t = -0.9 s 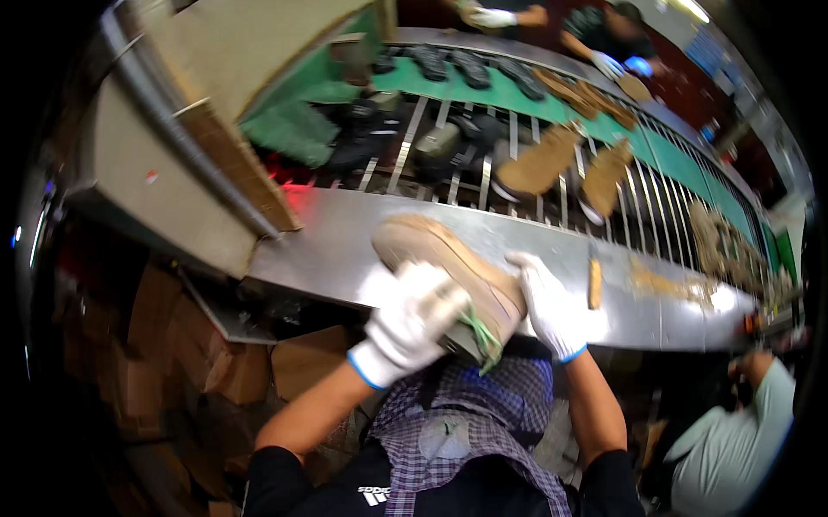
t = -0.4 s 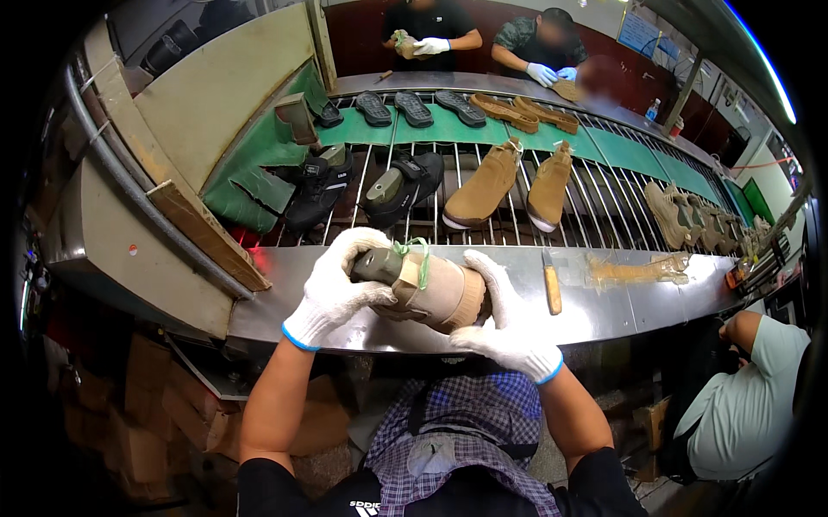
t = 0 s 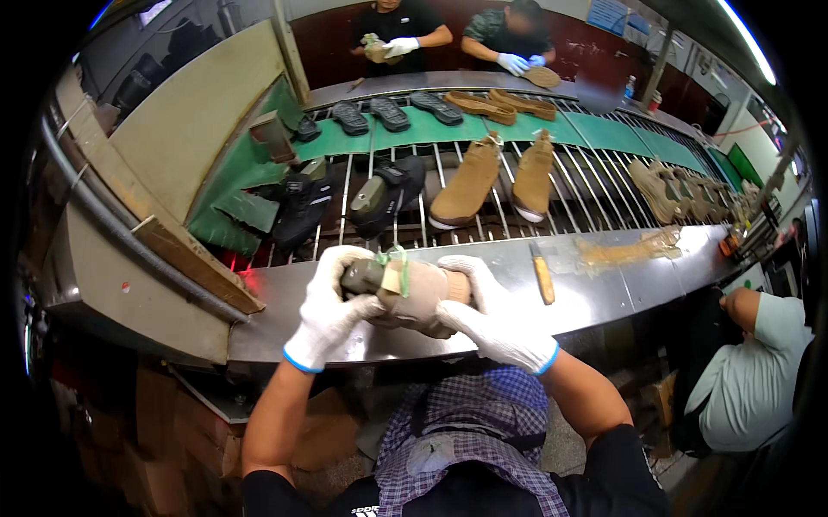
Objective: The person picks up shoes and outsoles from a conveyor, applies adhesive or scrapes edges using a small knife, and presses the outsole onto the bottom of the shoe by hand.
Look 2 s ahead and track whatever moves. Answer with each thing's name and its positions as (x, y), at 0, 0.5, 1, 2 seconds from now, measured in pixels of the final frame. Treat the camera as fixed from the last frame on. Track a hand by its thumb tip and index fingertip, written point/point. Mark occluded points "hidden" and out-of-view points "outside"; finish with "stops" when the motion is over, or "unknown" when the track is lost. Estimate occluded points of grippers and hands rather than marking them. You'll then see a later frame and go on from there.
beige shoe with green laces and tan sole: (411, 295) (414, 296) (446, 332) (575, 157)
left hand: (382, 300)/(370, 258) (397, 251)/(400, 236) (459, 328)/(453, 290) (328, 312)/(320, 306)
right hand: (443, 307)/(451, 263) (455, 332)/(463, 281) (474, 357)/(477, 324) (382, 330)/(387, 332)

